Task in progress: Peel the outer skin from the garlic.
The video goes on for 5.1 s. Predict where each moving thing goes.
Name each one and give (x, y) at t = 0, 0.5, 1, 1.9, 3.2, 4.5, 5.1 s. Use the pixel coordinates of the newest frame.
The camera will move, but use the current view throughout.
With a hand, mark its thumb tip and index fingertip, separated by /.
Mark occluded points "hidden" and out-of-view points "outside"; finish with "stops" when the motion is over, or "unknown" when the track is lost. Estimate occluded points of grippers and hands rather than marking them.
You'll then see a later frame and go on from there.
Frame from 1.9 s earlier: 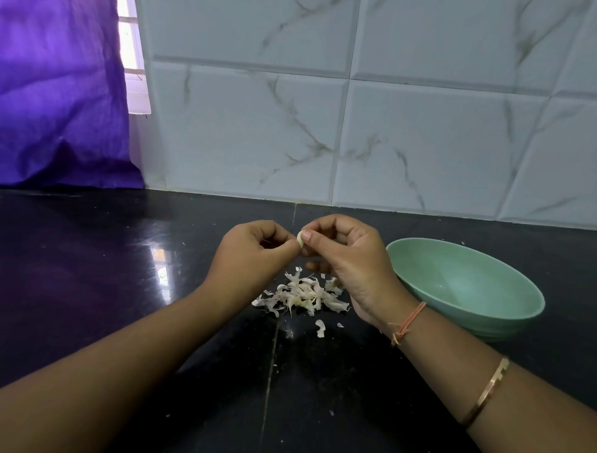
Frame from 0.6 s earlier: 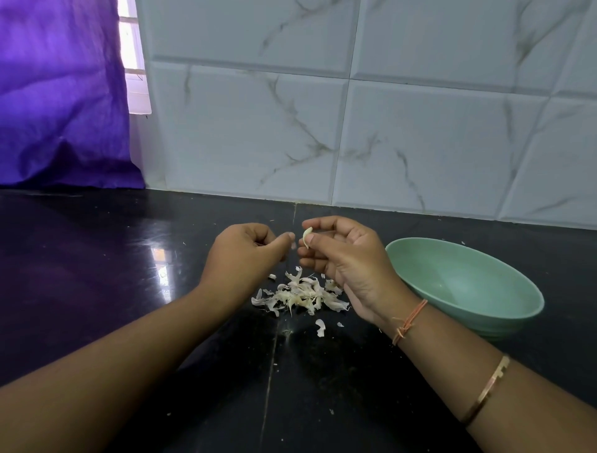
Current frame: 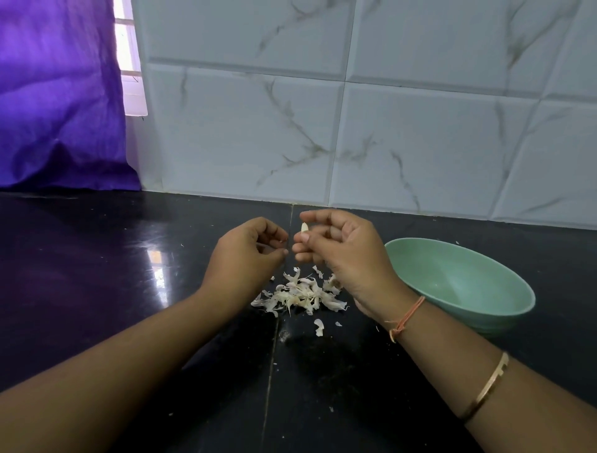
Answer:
left hand: (286, 248)/(289, 240) (281, 249)/(296, 247) (278, 242)/(290, 233) (290, 252)/(299, 240) (302, 249)/(299, 244) (306, 257)/(303, 249) (301, 245)/(308, 240)
right hand: (300, 234)/(298, 218) (407, 223)/(405, 222) (379, 191)/(386, 210) (312, 284)/(297, 272) (310, 244)/(302, 249) (306, 253)/(314, 250) (302, 240)/(307, 241)

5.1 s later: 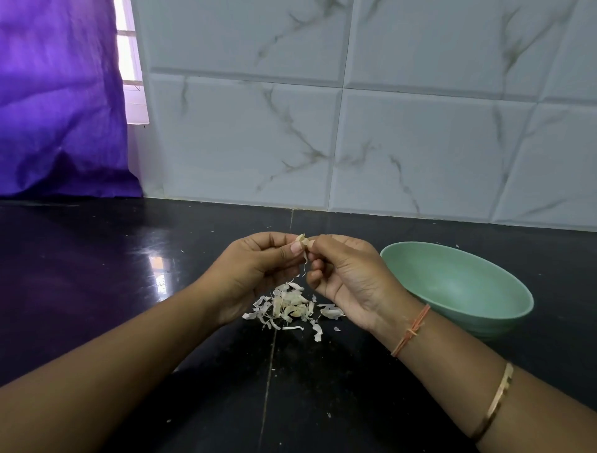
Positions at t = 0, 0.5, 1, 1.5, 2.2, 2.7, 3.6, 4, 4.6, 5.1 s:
curved garlic clove: (302, 240) (299, 242) (275, 222) (287, 230) (304, 239) (283, 222) (301, 234) (306, 237) (308, 242) (305, 236)
left hand: (298, 250)/(306, 245) (301, 244)/(309, 246) (276, 219)/(284, 224) (290, 236)/(295, 231) (303, 245)/(305, 238) (286, 223)/(294, 225) (297, 239)/(298, 235) (305, 242)/(301, 239) (304, 239)/(306, 236) (294, 234)/(302, 233)
right hand: (300, 245)/(305, 246) (295, 247)/(302, 259) (297, 258)/(298, 265) (305, 247)/(309, 245) (305, 236)/(308, 242) (304, 247)/(305, 252) (317, 231)/(310, 235) (311, 236)/(310, 243) (310, 238)/(311, 249) (314, 237)/(311, 243)

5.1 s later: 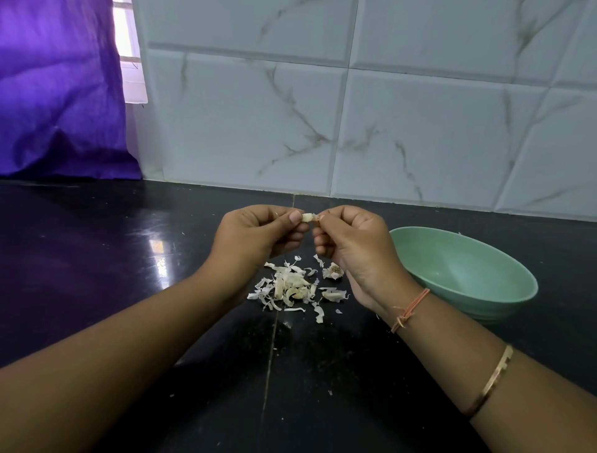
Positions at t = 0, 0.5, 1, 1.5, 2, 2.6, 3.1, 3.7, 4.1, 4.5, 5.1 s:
left hand: (298, 215)/(305, 215) (293, 211)/(298, 212) (296, 217)/(300, 213) (300, 215)/(307, 219) (296, 211)/(302, 211) (310, 229)/(309, 226) (305, 223)/(310, 222) (305, 225)/(302, 214) (310, 223)/(316, 222) (310, 225)/(314, 217) (309, 225)/(311, 219)
right hand: (317, 219)/(314, 225) (312, 225)/(312, 225) (312, 217)/(310, 222) (312, 221)/(313, 230) (321, 236)/(312, 231) (314, 215)/(314, 225) (316, 219)/(312, 227) (318, 216)/(314, 222) (318, 215)/(312, 219) (309, 217)/(311, 216) (312, 217)/(313, 223)

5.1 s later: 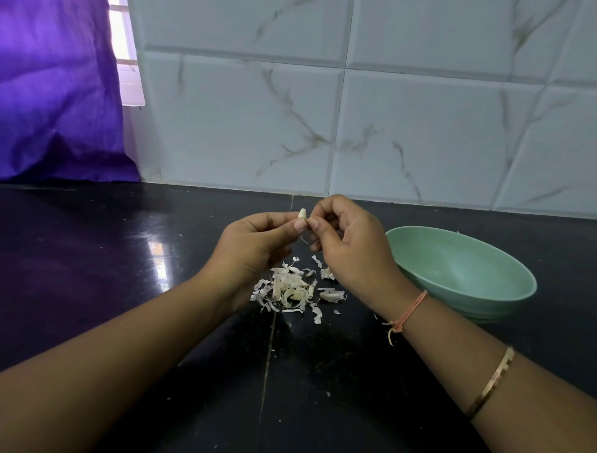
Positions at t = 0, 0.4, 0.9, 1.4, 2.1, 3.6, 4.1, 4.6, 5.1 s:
curved garlic clove: (302, 215) (294, 209) (268, 204) (303, 216) (309, 215) (301, 215) stops
left hand: (306, 226)/(308, 220) (294, 213)/(302, 210) (268, 201)/(278, 198) (299, 221)/(304, 218) (303, 216)/(311, 227) (302, 221)/(300, 228) (280, 211)/(295, 205) (299, 217)/(310, 212) (295, 214)/(305, 217)
right hand: (309, 217)/(310, 224) (305, 224)/(305, 230) (312, 232)/(301, 229) (304, 216)/(305, 208) (310, 214)/(301, 213) (301, 221)/(297, 225) (308, 216)/(299, 230) (320, 204)/(303, 229) (300, 228)/(297, 205)

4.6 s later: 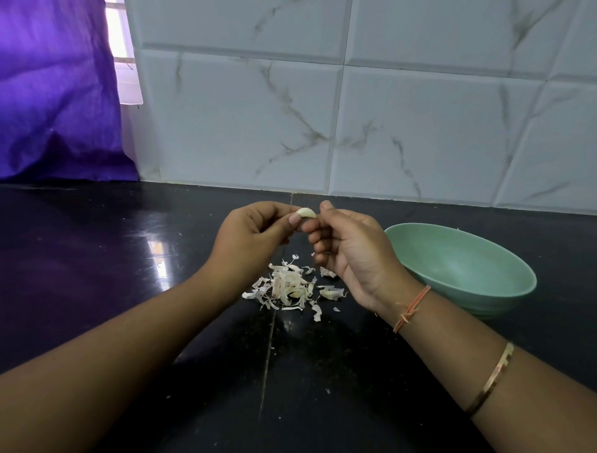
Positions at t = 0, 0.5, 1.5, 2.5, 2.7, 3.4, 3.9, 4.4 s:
left hand: (298, 214)/(308, 210) (294, 211)/(304, 215) (298, 214)/(308, 232) (304, 224)/(307, 226) (303, 222)/(306, 224) (309, 229)/(308, 219) (310, 230)/(304, 227) (300, 214)/(287, 215)
right hand: (319, 201)/(302, 227) (299, 225)/(295, 203) (314, 212)/(304, 222) (312, 212)/(299, 208) (311, 212)/(299, 205) (313, 209)/(302, 212) (313, 209)/(302, 215) (302, 224)/(300, 207)

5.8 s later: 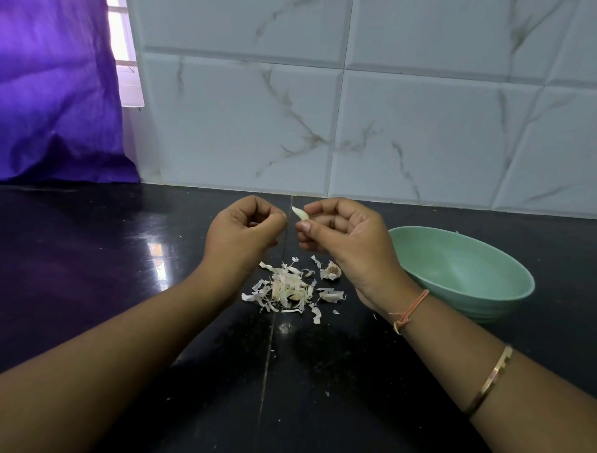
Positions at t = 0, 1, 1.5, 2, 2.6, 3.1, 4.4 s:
left hand: (279, 218)/(282, 221) (295, 223)/(296, 221) (295, 222)/(298, 216) (289, 220)/(289, 219) (301, 226)/(301, 222) (293, 224)/(298, 214) (301, 223)/(303, 213)
right hand: (300, 226)/(303, 214) (305, 218)/(296, 211) (307, 217)/(305, 214) (313, 214)/(309, 212) (305, 221)/(298, 207) (301, 229)/(298, 221) (309, 219)/(301, 222)

